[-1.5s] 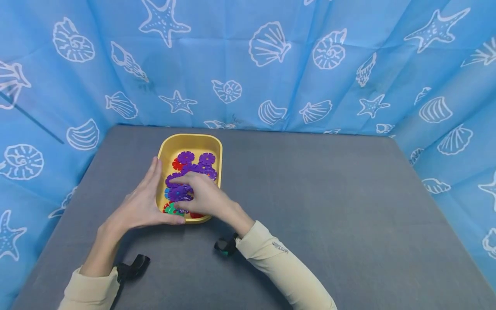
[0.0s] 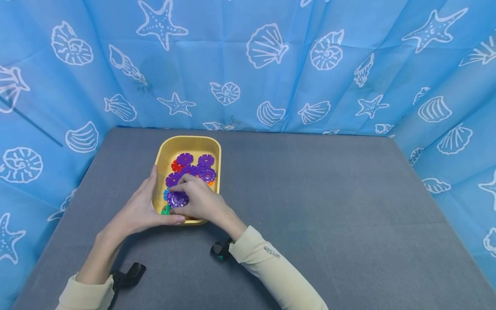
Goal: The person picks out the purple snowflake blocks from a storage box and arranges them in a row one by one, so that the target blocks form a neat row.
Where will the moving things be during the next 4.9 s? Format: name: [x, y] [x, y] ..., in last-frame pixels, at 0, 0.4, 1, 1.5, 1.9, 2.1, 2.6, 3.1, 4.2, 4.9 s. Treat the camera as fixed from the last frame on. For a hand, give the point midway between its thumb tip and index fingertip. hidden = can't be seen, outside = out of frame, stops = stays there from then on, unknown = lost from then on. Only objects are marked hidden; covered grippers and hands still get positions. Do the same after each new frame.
purple snowflake block: [178, 200] [178, 198] [178, 196] [193, 182] [230, 173] [240, 175] [249, 184] [242, 184] [231, 182] [228, 182]
right hand: [174, 202] [174, 201] [173, 196] [190, 183] [226, 172] [235, 175] [246, 185] [239, 185] [227, 182] [205, 176]

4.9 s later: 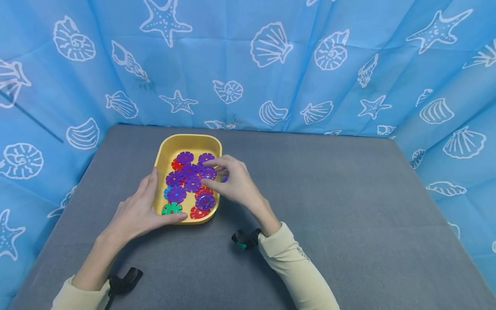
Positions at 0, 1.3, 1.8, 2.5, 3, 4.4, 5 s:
purple snowflake block: [205, 201] [201, 200] [199, 201] [201, 200] hidden [206, 176] [226, 176]
right hand: [207, 175] [201, 205] [198, 206] [201, 204] [204, 208] [207, 174] [227, 175]

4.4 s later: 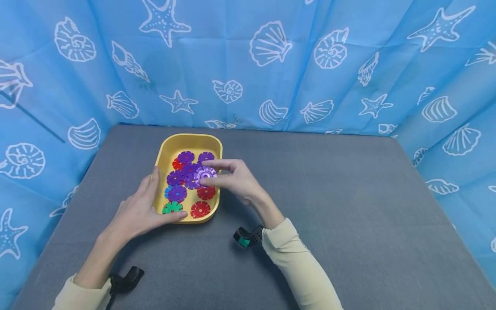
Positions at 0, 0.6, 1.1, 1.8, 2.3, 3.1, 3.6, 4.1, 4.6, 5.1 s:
purple snowflake block: [205, 176] [225, 176] [248, 176] [251, 178] [248, 181] stops
right hand: [206, 173] [226, 175] [250, 176] [253, 177] [250, 180] [222, 164] [184, 173] [173, 185] [179, 198] [178, 204]

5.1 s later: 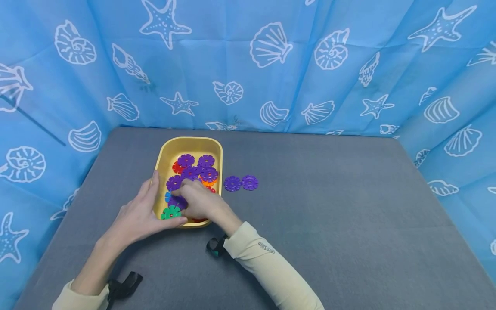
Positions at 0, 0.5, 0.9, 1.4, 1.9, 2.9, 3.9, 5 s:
purple snowflake block: [177, 202] [179, 204] [180, 204] [181, 201] [193, 189] [229, 175] [263, 175] [267, 182]
right hand: [179, 206] [177, 209] [179, 208] [183, 205] [194, 190] [229, 175] [266, 174] [269, 184]

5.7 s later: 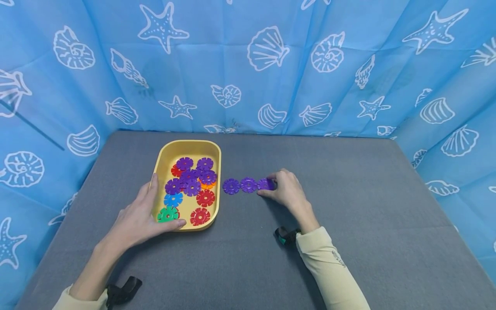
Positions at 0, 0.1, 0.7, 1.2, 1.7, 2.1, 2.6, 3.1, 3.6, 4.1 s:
purple snowflake block: [192, 188] [192, 188] [192, 188] [192, 188] [192, 188] [190, 187] [188, 190] [188, 194] [186, 201] [184, 198]
right hand: [268, 187] [268, 186] [236, 167] [200, 175] [183, 184] [185, 188] [190, 195] [188, 195] [188, 205] [184, 201]

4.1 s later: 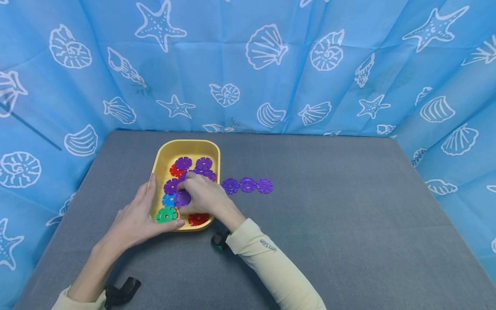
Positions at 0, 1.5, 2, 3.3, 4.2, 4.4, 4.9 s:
purple snowflake block: [182, 198] [207, 180] [251, 176] [282, 182] stops
right hand: [183, 201] [206, 181] [250, 175] [284, 182] stops

